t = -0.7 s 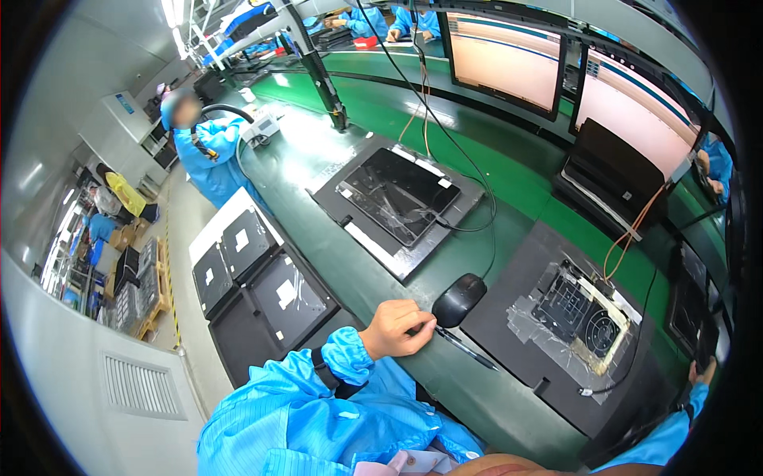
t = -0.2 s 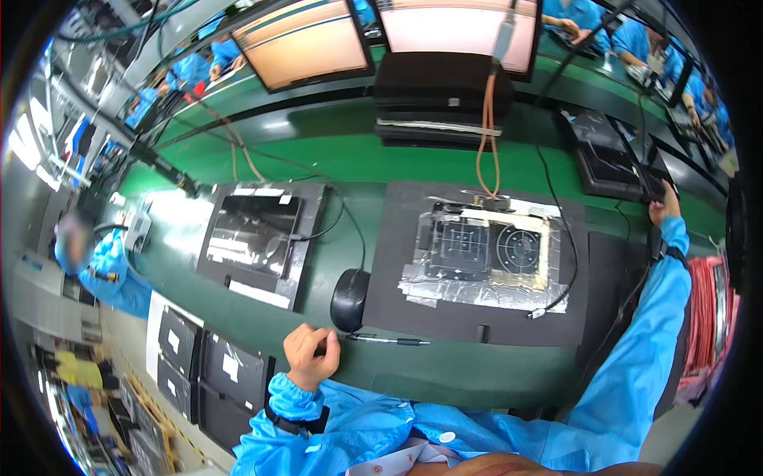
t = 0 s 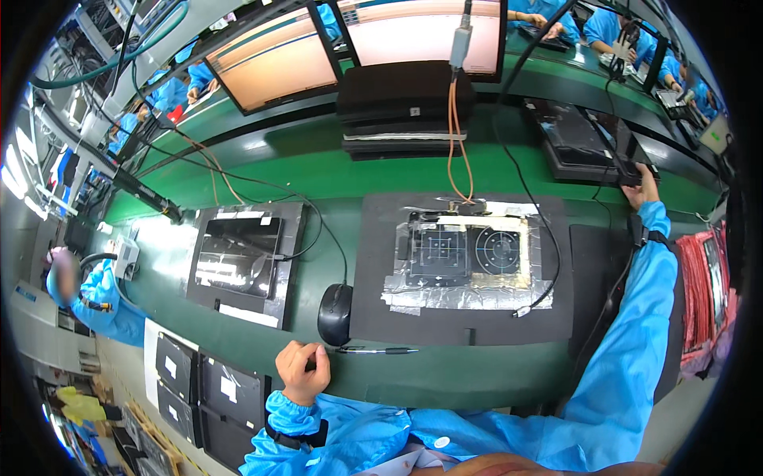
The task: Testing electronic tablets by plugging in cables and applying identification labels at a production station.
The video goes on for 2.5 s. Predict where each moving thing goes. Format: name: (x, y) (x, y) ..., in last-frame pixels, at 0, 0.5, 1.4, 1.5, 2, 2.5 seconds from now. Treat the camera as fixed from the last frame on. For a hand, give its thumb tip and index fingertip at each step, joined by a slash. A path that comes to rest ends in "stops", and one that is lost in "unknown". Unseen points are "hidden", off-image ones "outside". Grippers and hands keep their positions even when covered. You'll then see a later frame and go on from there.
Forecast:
black foam tray of tablets: (584, 144) (583, 145) (658, 325) stops
black tablet with protective film: (614, 143) (619, 152) (666, 355) (664, 353) (671, 374) (323, 386)
left hand: (318, 345)/(318, 349) (319, 343)/(318, 349) (321, 351)/(321, 355) (319, 351)/(319, 354) (384, 420)/(396, 399) (296, 399)/(306, 378)
right hand: (636, 159)/(631, 167) (636, 172)/(632, 172) (658, 356)/(649, 351) (648, 363)/(663, 356) (648, 404)/(663, 400) (465, 373)/(462, 361)

